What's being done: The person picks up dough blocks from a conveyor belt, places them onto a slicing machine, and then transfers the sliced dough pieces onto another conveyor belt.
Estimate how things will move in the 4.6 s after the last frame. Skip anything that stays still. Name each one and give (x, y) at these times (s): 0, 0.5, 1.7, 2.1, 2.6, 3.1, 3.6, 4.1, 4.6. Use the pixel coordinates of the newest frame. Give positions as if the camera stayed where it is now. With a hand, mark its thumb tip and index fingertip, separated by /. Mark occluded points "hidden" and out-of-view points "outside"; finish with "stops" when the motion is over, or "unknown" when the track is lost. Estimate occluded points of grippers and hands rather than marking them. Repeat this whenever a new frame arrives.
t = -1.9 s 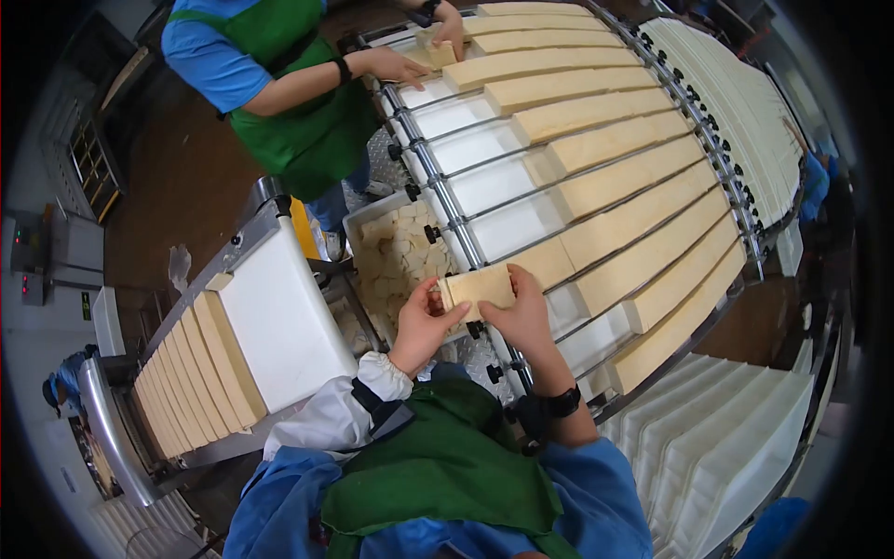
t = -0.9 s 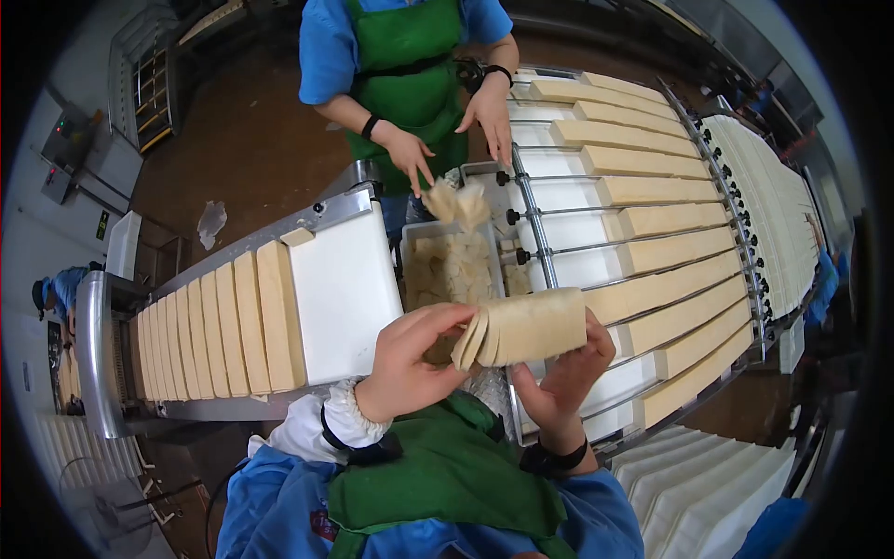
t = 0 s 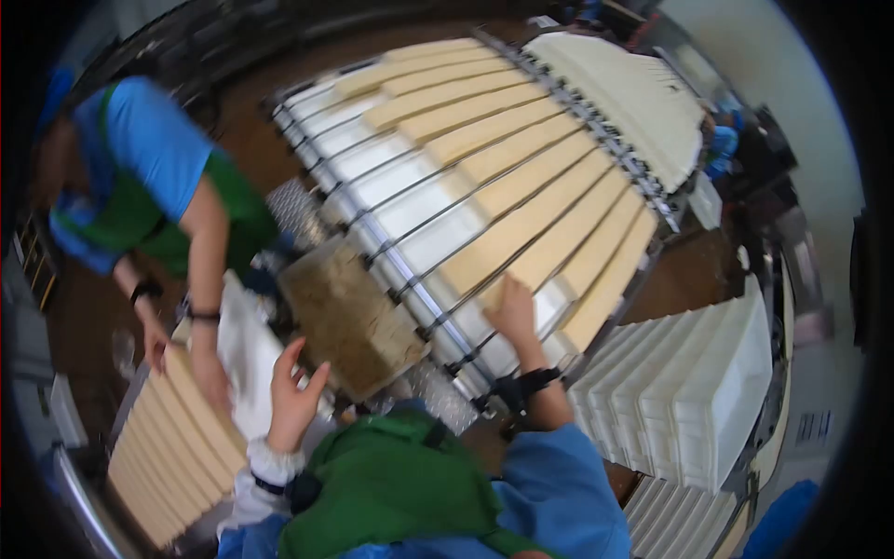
long dough block: (187, 423) (187, 423) (198, 420) (219, 401) (276, 387) (497, 366) (531, 333) (532, 332) (549, 322)
left hand: (325, 369)/(302, 340) (313, 381)/(296, 358) (244, 470)/(233, 459) (250, 459)/(224, 441) (266, 434)/(242, 412) (466, 439)/(451, 390) (505, 392)/(484, 355) (488, 374)/(470, 350) (458, 381)/(452, 335)
right hand: (489, 309)/(509, 271) (482, 299)/(519, 262) (171, 391)/(160, 364) (198, 355)/(202, 317) (308, 365)/(299, 335) (542, 345)/(533, 306) (562, 304)/(568, 279) (511, 376)/(524, 360) (537, 373)/(556, 333)

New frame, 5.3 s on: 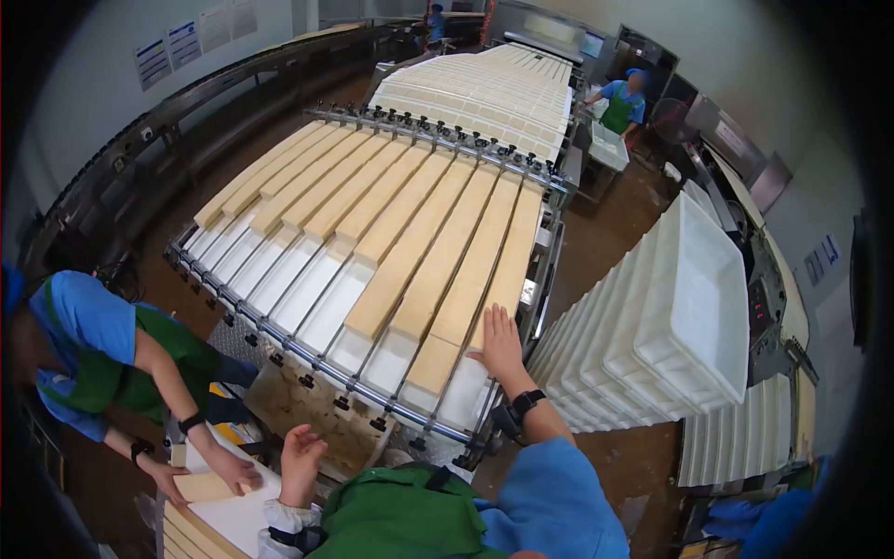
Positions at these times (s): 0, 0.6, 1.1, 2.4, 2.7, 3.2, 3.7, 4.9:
long dough block: (450, 333) (457, 310) (482, 281) (482, 281) (482, 281) (482, 281) (482, 281) hidden
long dough block: (200, 535) (200, 535) (200, 535) (236, 503) (247, 496) (300, 340) (326, 298) hidden
left hand: (323, 446)/(308, 426) (306, 465)/(291, 448) (268, 535)/(250, 529) (262, 550)/(236, 541) (261, 537)/(235, 528) (279, 388)/(251, 368) (307, 338)/(281, 332) (270, 415)/(247, 402)
right hand: (471, 355)/(491, 309) (402, 393)/(406, 344) (330, 401)/(304, 364) (205, 477)/(200, 443) (245, 464)/(222, 450) (329, 307)/(316, 280) (310, 332)/(317, 321) (337, 349)/(327, 323)

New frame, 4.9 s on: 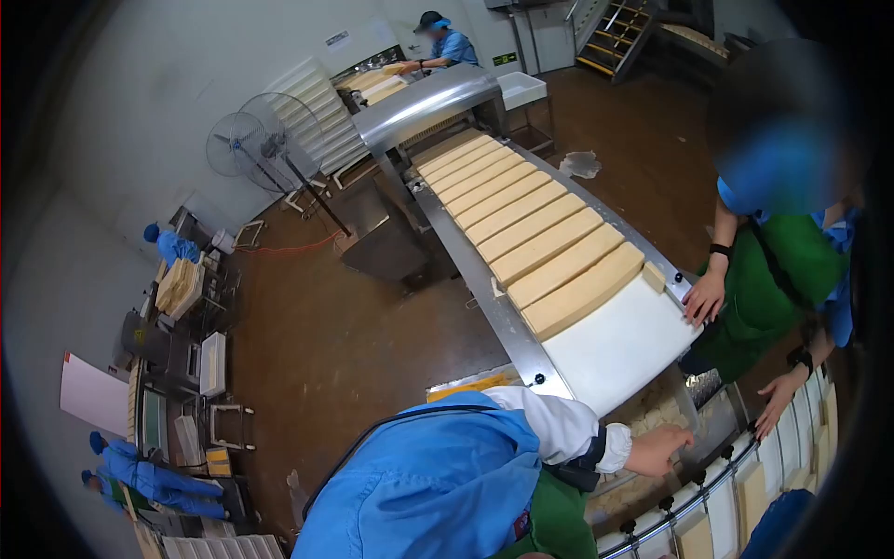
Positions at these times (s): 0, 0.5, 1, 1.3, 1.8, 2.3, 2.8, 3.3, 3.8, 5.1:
long dough block: (566, 266) (566, 266) (566, 266) (559, 273) (565, 276) (596, 324) (635, 373) (725, 498) (727, 520) hidden
left hand: (664, 464)/(687, 442) (604, 394)/(613, 373) (507, 318)/(507, 306) (515, 304)/(513, 280) (528, 311)/(534, 294) (541, 320)/(565, 293) (586, 356)/(603, 328) (718, 476)/(748, 447) (727, 485)/(738, 476) (538, 336)/(529, 310)
right hand: (662, 528)/(686, 531) (681, 480)/(704, 471) (575, 273)/(584, 244) (585, 239)/(604, 225) (596, 236)/(612, 225) (649, 318)/(679, 325) (653, 410)/(677, 395) (741, 517)/(741, 529) (739, 547)/outside (674, 357)/(697, 339)

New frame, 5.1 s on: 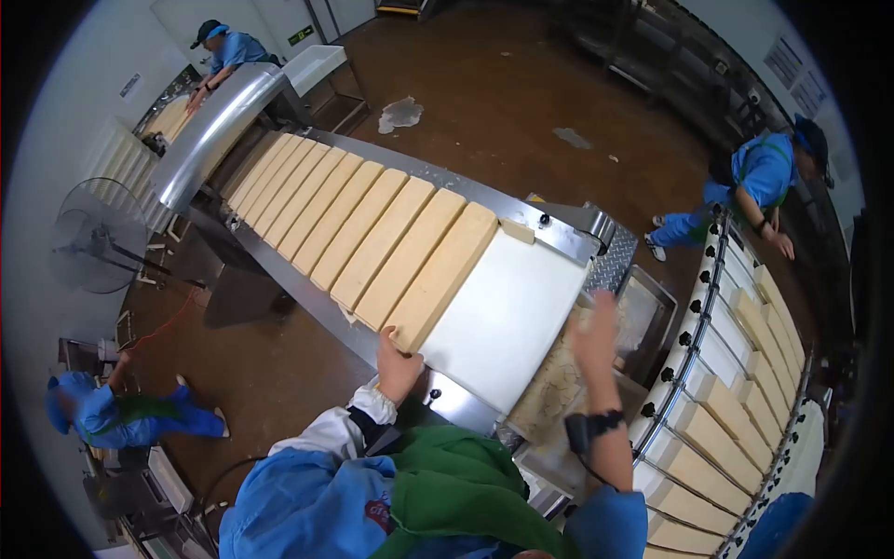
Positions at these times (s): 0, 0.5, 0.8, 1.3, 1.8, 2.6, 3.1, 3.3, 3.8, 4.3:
long dough block: (440, 277) (439, 287) (444, 287) (494, 326) (683, 339) (719, 358) (724, 360) (733, 366) stops
dough end piece: hidden hidden hidden hidden hidden (709, 323) (706, 326) (668, 331) hidden hidden
long dough block: (409, 260) (409, 260) (409, 260) (409, 260) (409, 260) (409, 260) (409, 260) (409, 260) (450, 288) (458, 298)
left hand: (418, 355)/(396, 330) (402, 350)/(398, 316) (409, 344)/(405, 313) (442, 351)/(441, 309) (642, 336)/(654, 301) (717, 328)/(722, 310) (705, 329)/(708, 305) (628, 346)/(626, 314) (430, 359)/(405, 331) (433, 351)/(418, 319)
right hand: (577, 320)/(597, 293) (454, 237)/(473, 214) (458, 226)/(480, 209) (528, 352)/(552, 303) (709, 367)/(731, 345) (744, 370)/(750, 387) (710, 350)/(715, 340) (700, 335)/(710, 324) (474, 250)/(487, 224) (474, 233)/(498, 213)

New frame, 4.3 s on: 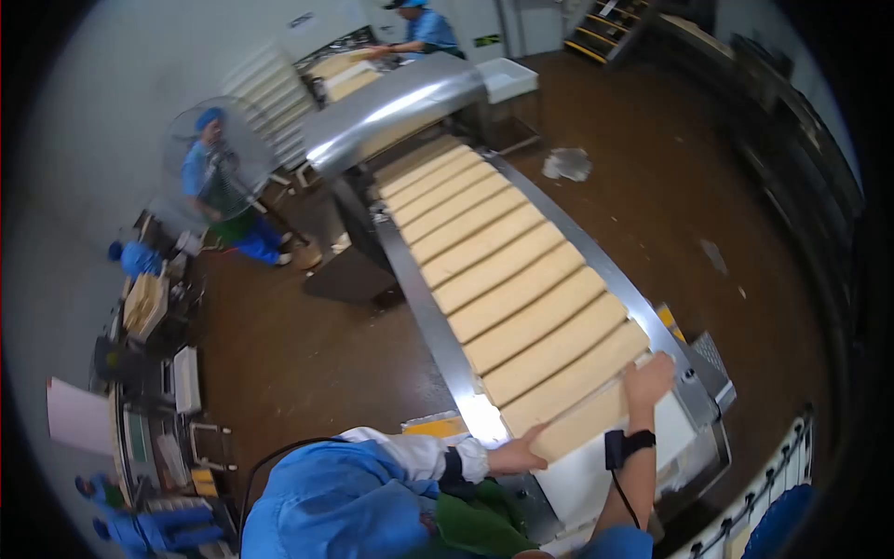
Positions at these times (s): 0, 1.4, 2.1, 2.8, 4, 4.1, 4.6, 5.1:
long dough block: (587, 416) (762, 518) hidden hidden hidden hidden hidden hidden
long dough block: (574, 379) (574, 379) (574, 379) (597, 413) (607, 484) (611, 506) outside outside
left hand: (547, 464)/(545, 423) (760, 511)/(782, 490) (770, 495)/(770, 492) (546, 478)/(542, 446) (566, 486)/(585, 455) (576, 500)/(597, 473) outside outside

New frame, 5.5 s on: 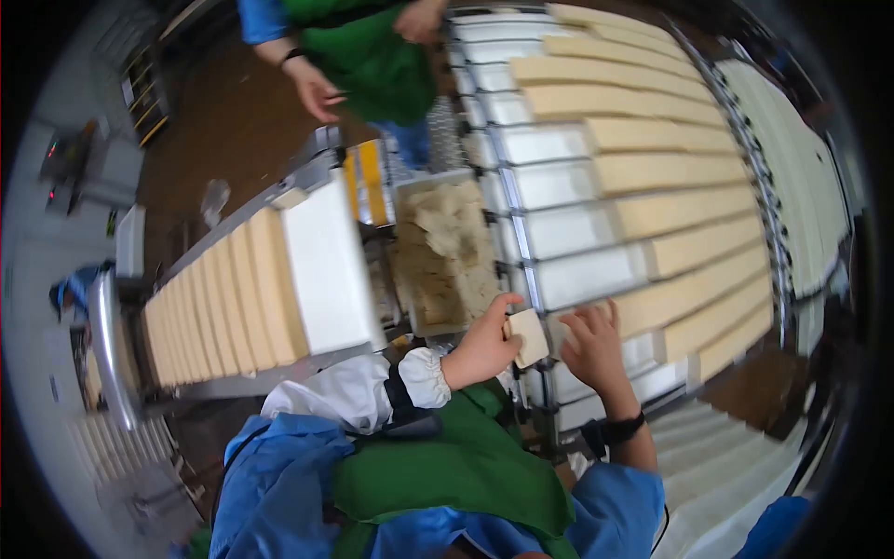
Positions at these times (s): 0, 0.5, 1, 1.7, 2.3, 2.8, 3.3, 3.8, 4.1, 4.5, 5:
long dough block: (278, 286) (278, 286) (278, 286) (269, 292) (324, 272) (491, 321) (621, 419) (657, 402) (669, 388) stops
dough end piece: hidden hidden hidden hidden hidden hidden hidden (601, 412) (570, 412) hidden hidden
long dough block: (237, 307) (237, 307) (237, 307) (237, 307) (237, 307) (237, 307) (237, 307) (237, 307) (237, 307) (237, 307) (268, 296)
left hand: (516, 340)/(519, 302) (308, 365)/(285, 350) (280, 367)/(268, 348) (286, 356)/(283, 325) (332, 330)/(311, 305) (425, 358)/(421, 305) (560, 466)/(571, 426) (590, 414)/(601, 375) (563, 408)/(581, 369) (368, 357)/(346, 325) (297, 366)/(285, 344)
right hand: (569, 344)/(565, 319) (359, 313)/(337, 296) (248, 256)/(242, 228) (261, 237)/(260, 213) (358, 244)/(345, 200) (563, 324)/(570, 282) (653, 410)/(656, 369) (631, 415)/(650, 383) (614, 402)/(629, 371) (399, 338)/(380, 306) (250, 254)/(244, 229)

